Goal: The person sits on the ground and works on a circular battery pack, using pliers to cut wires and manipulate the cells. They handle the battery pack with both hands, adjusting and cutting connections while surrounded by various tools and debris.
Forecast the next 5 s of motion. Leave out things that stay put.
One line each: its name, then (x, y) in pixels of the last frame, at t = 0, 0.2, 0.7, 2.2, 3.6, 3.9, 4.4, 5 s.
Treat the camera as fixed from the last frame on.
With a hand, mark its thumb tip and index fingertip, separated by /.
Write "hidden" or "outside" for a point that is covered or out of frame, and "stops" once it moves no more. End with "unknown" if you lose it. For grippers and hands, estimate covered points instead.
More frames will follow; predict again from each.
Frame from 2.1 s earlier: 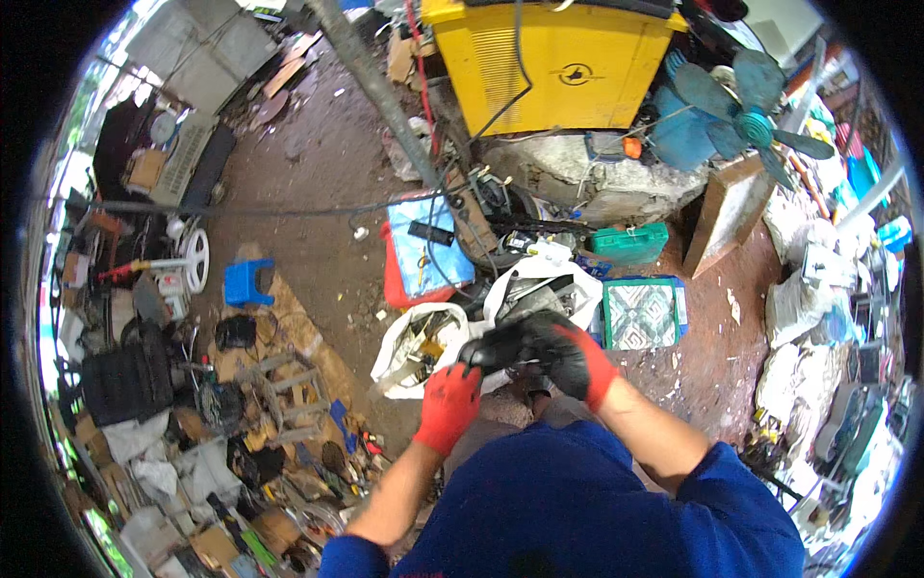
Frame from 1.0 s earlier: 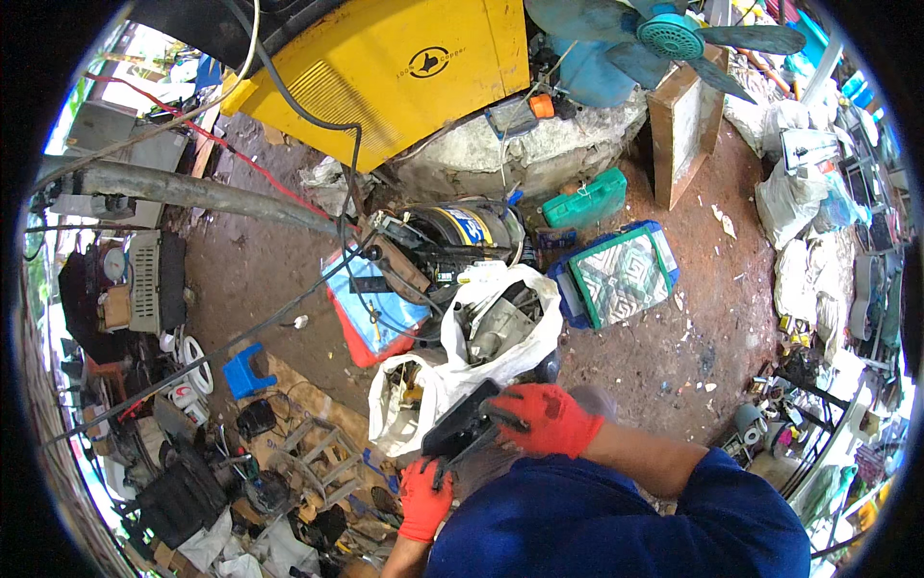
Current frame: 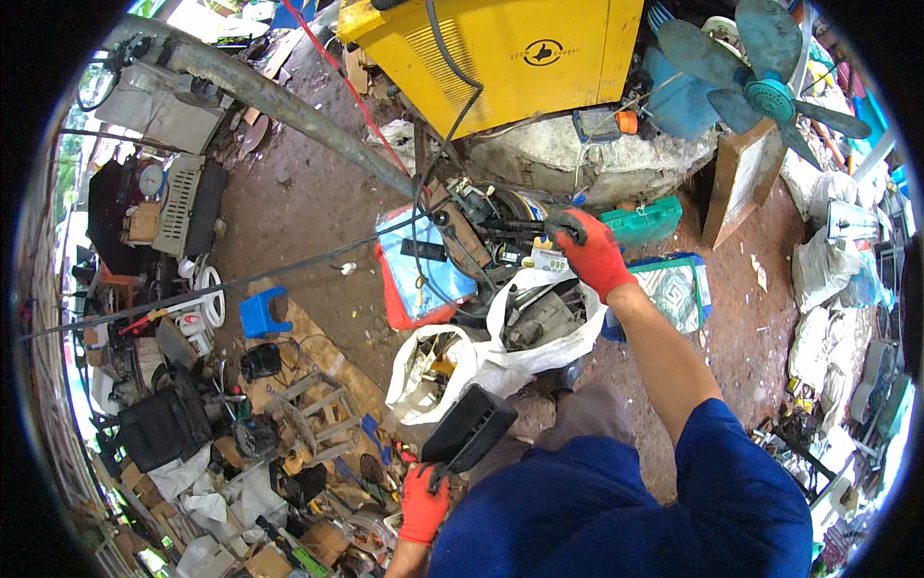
black rectangular plastic container: (469, 429) (471, 430) (466, 431) (458, 437) (302, 473) (279, 455) (239, 422) (200, 376)
left hand: (448, 481)/(438, 465) (447, 483)/(435, 467) (441, 481)/(429, 466) (435, 489)/(425, 473) (306, 515)/(286, 504) (283, 486)/(281, 480) (242, 446)/(249, 446) (206, 401)/(211, 401)
right hand: (559, 235)/(557, 220) (560, 244)/(557, 230) (565, 250)/(579, 216) (548, 258)/(555, 230) (310, 439)/(308, 417) (269, 425)/(270, 407) (217, 361)/(222, 361) (258, 267)/(267, 266)

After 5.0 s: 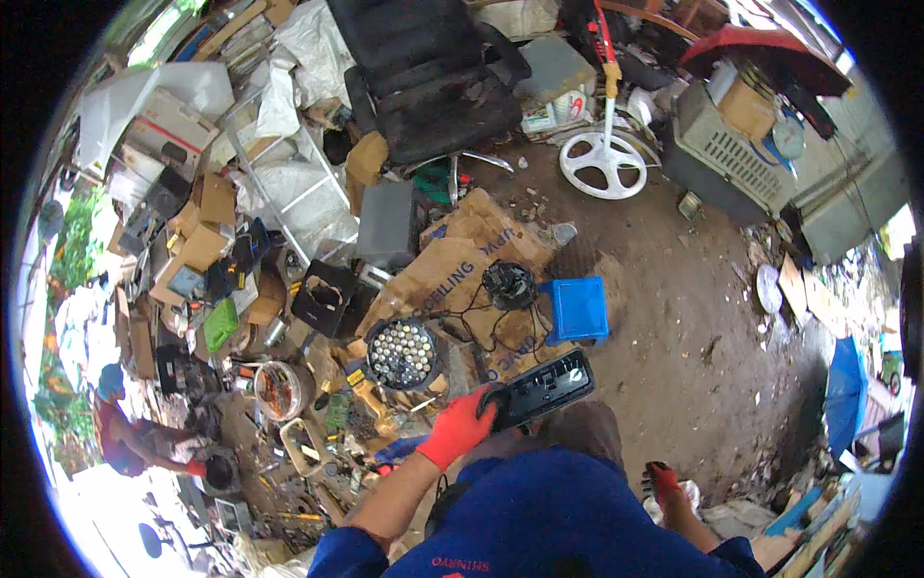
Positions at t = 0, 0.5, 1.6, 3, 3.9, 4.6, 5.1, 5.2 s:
black rectangular plastic container: (540, 390) (422, 452) (299, 529) (301, 218) (455, 293) (511, 293) (429, 212) (428, 213)
left hand: (492, 409)/(486, 387) (416, 491)/(413, 486) (313, 557)/(318, 554) (256, 220)/(265, 211) (444, 265)/(455, 263) (507, 253)/(517, 250) (416, 199)/(421, 195) (408, 200)/(412, 194)
right hand: (646, 463)/(641, 464) (622, 311)/(623, 314) (379, 414)/(392, 389) (392, 387)/(410, 389) (339, 325)/(351, 336) (440, 398)/(452, 397) (383, 390)/(394, 403) (381, 378)/(394, 393)

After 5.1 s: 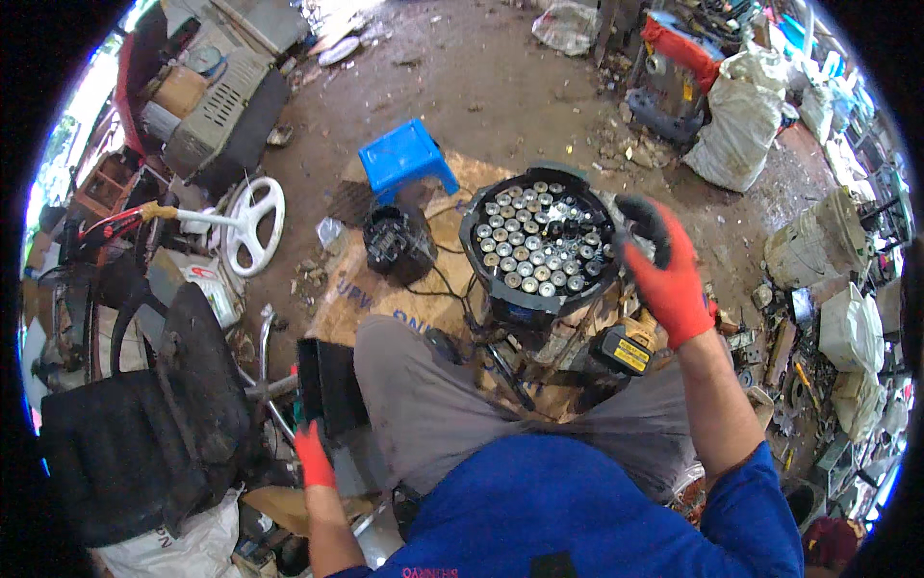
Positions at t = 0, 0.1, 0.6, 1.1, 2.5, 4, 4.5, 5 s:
black rectangular plastic container: (331, 387) (336, 393) (348, 410) (342, 418) stops
left hand: (314, 410)/(312, 409) (324, 427)/(318, 427) (342, 439)/(323, 440) (486, 285)/(464, 234) (529, 280)/(502, 199) (514, 269)/(480, 214) (511, 268)/(484, 198) (494, 283)/(491, 210)
right hand: (632, 241)/(640, 201) (614, 253)/(624, 205) (518, 229)/(542, 180) (515, 226)/(537, 184) (530, 222)/(547, 180) (495, 233)/(515, 193) (503, 254)/(506, 207) (520, 265)/(520, 216)

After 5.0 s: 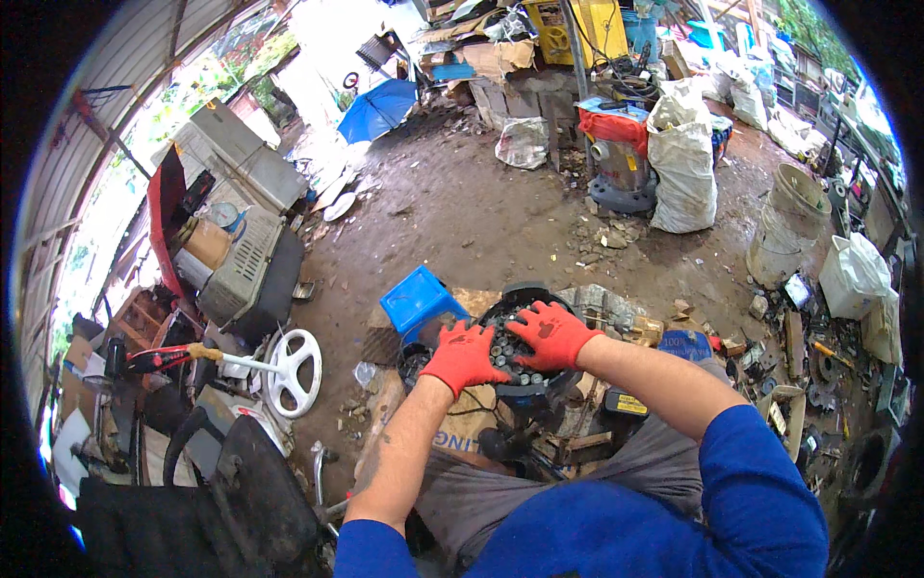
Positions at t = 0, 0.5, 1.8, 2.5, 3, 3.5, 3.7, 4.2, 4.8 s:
black rectangular plastic container: (402, 515) (402, 515) (402, 515) (402, 515) (402, 515) (402, 515) (404, 509) (401, 468) (544, 457)
left hand: (503, 380)/(489, 327) (497, 358)/(500, 323) (521, 357)/(508, 324) (526, 347)/(537, 315) (410, 390)/(408, 362) (419, 531)/(398, 508) (432, 538)/(395, 525) (399, 537)/(364, 500) (550, 475)/(537, 429)
right hand: (520, 362)/(511, 326) (517, 341)/(511, 314) (538, 294)/(537, 280) (554, 275)/(552, 261) (563, 271)/(562, 259) (505, 304)/(498, 283) (434, 412)/(413, 383) (401, 534)/(358, 533) (555, 473)/(533, 449)

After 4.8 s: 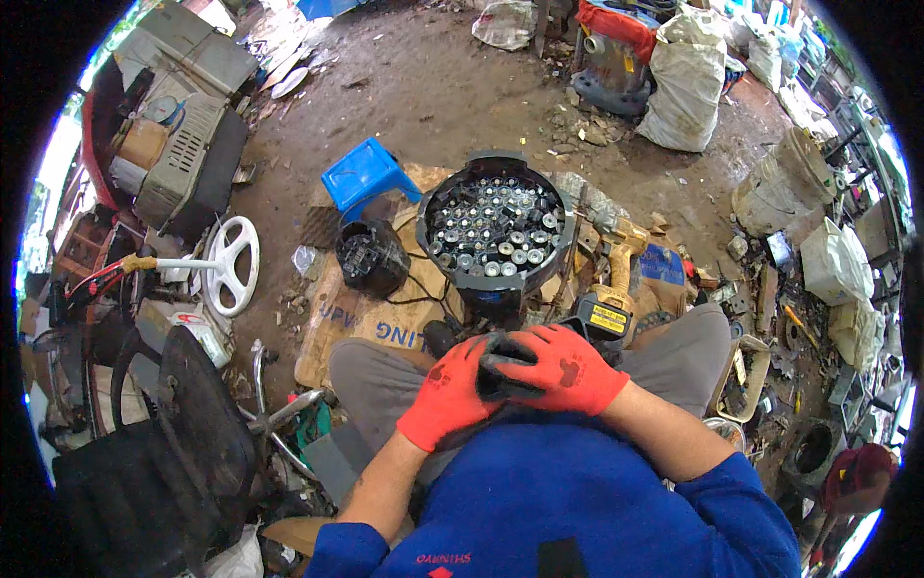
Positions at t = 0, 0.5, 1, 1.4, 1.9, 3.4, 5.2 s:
black rectangular plastic container: (504, 376) (515, 351) (535, 327) (524, 325) (523, 329) (532, 327) (532, 327)
left hand: (508, 395)/(496, 337) (509, 389)/(502, 327) (508, 391)/(488, 322) (503, 380)/(474, 312) (498, 367)/(452, 310) (455, 262)/(419, 226) (474, 238)/(472, 210)
right hand: (516, 396)/(491, 365) (538, 361)/(521, 327) (474, 204)/(502, 177) (478, 207)/(501, 176) (477, 214)/(485, 167) (447, 217)/(448, 176) (475, 222)/(461, 184)

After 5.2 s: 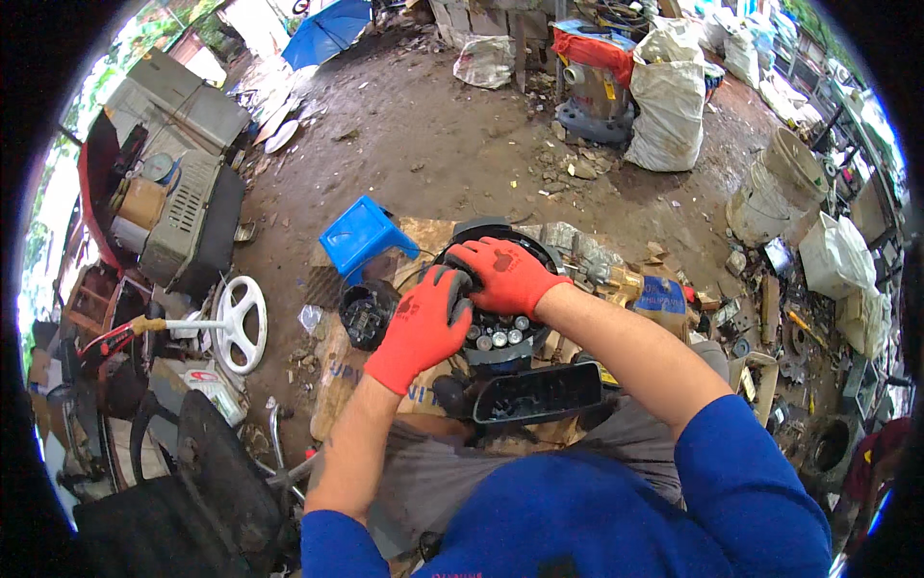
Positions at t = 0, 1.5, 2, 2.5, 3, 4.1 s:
round black housing with cell-like lenses: (498, 292) (514, 264) (503, 289) (497, 291) stops
left hand: (469, 314)/(465, 286) (513, 318)/(492, 257) (508, 324)/(513, 276) (501, 322)/(502, 273) (492, 325)/(506, 278) (495, 316)/(496, 283)
right hand: (470, 294)/(453, 256) (482, 222)/(487, 196) (533, 383)/(534, 341) (534, 414)/(523, 380) (542, 313)/(538, 273) (527, 327)/(507, 281)

